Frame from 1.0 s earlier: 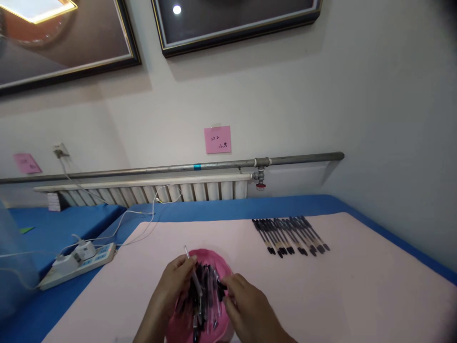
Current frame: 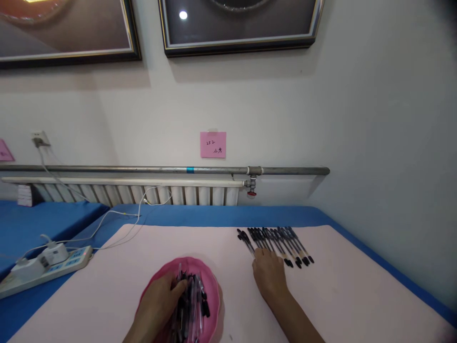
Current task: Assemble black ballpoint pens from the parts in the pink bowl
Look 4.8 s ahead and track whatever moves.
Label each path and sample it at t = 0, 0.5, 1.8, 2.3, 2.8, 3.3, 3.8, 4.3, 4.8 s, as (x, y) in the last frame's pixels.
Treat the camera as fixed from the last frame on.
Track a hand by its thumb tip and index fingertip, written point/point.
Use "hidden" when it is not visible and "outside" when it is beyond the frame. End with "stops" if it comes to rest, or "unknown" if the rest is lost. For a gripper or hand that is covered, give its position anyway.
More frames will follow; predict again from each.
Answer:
black ballpoint pen with clear barrel: (248, 245) (241, 249) (187, 288) (180, 299) (195, 295) (210, 290) (206, 287) (198, 279) (196, 279)
left hand: (184, 278)/(177, 293) (182, 271)/(180, 283) (185, 257)/(192, 261) (180, 255)/(180, 267) (167, 250)/(158, 267) (203, 266)/(210, 272) (203, 263)/(196, 279) (203, 263)/(202, 277) (198, 262)/(195, 279)
right hand: (261, 258)/(255, 259) (260, 259)/(253, 262) (210, 292)/(206, 312) unknown

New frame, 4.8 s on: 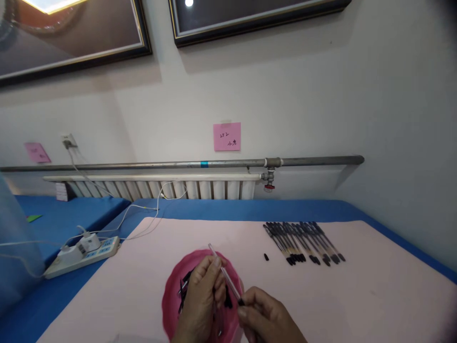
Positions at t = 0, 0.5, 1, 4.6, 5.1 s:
black ballpoint pen with clear barrel: (226, 275) (225, 278) (203, 273) hidden hidden
left hand: (220, 257)/(218, 273) (218, 257)/(215, 273) (209, 256)/(198, 273) (211, 257)/(214, 263) (210, 256)/(213, 262)
right hand: (238, 305)/(241, 313) (234, 307)/(242, 318) (246, 303)/(238, 294) unknown

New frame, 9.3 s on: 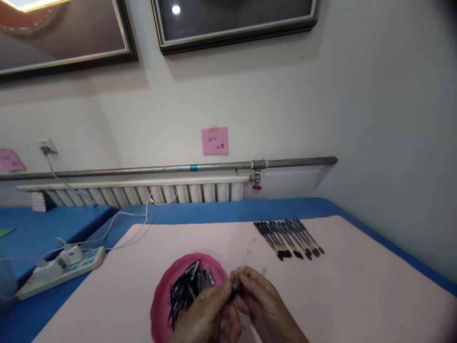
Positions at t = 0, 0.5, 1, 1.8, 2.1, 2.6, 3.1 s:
black ballpoint pen with clear barrel: (242, 267) (239, 274) (240, 270) (223, 277) (227, 284) stops
left hand: (232, 279)/(238, 305) (237, 281)/(241, 305) (243, 287)/(235, 302) (178, 270)/(182, 280) (184, 269)/(186, 268) (189, 264)/(186, 267) (187, 286)/(182, 281)
right hand: (238, 272)/(238, 284) (237, 274)/(238, 287) (236, 276)/(238, 287) (221, 298)/(231, 311) (225, 297)/(230, 306) stops

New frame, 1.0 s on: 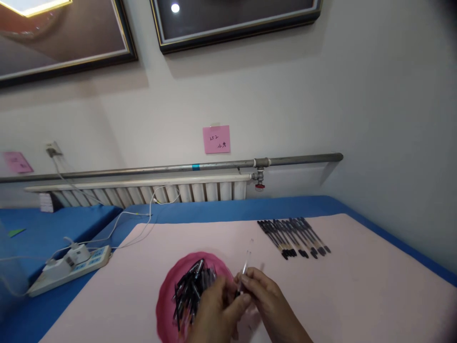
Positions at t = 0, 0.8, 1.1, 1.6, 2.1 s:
black ballpoint pen with clear barrel: (244, 270) (227, 276) (231, 283) stops
left hand: (247, 286)/(240, 301) (182, 268)/(186, 279) (188, 268)/(190, 267) (193, 263)/(190, 266) (191, 284)/(187, 279)
right hand: (240, 275)/(242, 286) (226, 297)/(235, 309) (230, 296)/(234, 305) stops

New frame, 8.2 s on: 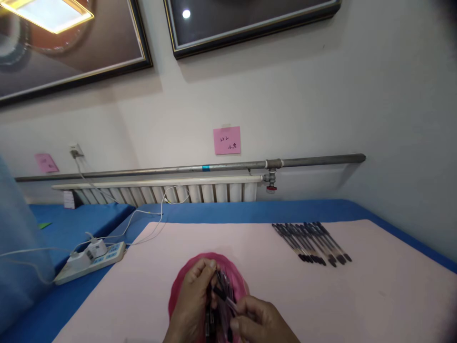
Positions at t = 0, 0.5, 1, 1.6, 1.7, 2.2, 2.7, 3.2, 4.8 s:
black ballpoint pen with clear barrel: (228, 301) (239, 297) (234, 297) (241, 301) (245, 289) (221, 281) (220, 277) (222, 278) hidden
left hand: (217, 258)/(215, 275) (207, 268)/(201, 277) (226, 267)/(229, 280) (193, 258)/(191, 265) (195, 265)/(194, 266) (218, 264)/(222, 269) (216, 261)/(220, 267) (217, 260)/(222, 267) unknown
right hand: (232, 322)/(235, 329) (237, 299)/(234, 309) (231, 306)/(230, 334) (239, 297)/(235, 324) (243, 288)/(237, 311) (238, 300)/(228, 323) (233, 297)/(231, 314) (235, 299)/(232, 318) (303, 324)/(304, 325)

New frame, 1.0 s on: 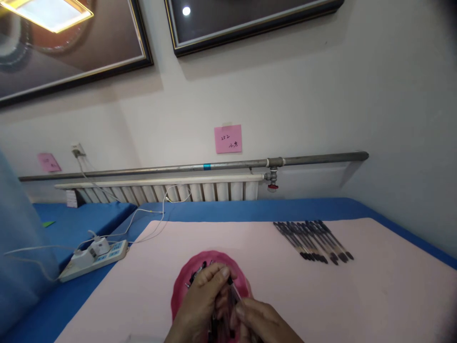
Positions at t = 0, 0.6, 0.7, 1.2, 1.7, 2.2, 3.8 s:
black ballpoint pen with clear barrel: (236, 294) (243, 298) (247, 286) (223, 278) (222, 274) (224, 276) hidden
left hand: (228, 265)/(231, 278) (195, 256)/(193, 263) (198, 262)/(196, 264) (220, 262)/(224, 267) (218, 258)/(222, 264) (219, 258)/(224, 265) unknown
right hand: (233, 303)/(233, 330) (241, 294)/(237, 320) (245, 286)/(240, 308) (241, 298)/(230, 320) (236, 294)/(234, 311) (238, 296)/(234, 315) (305, 321)/(306, 322)

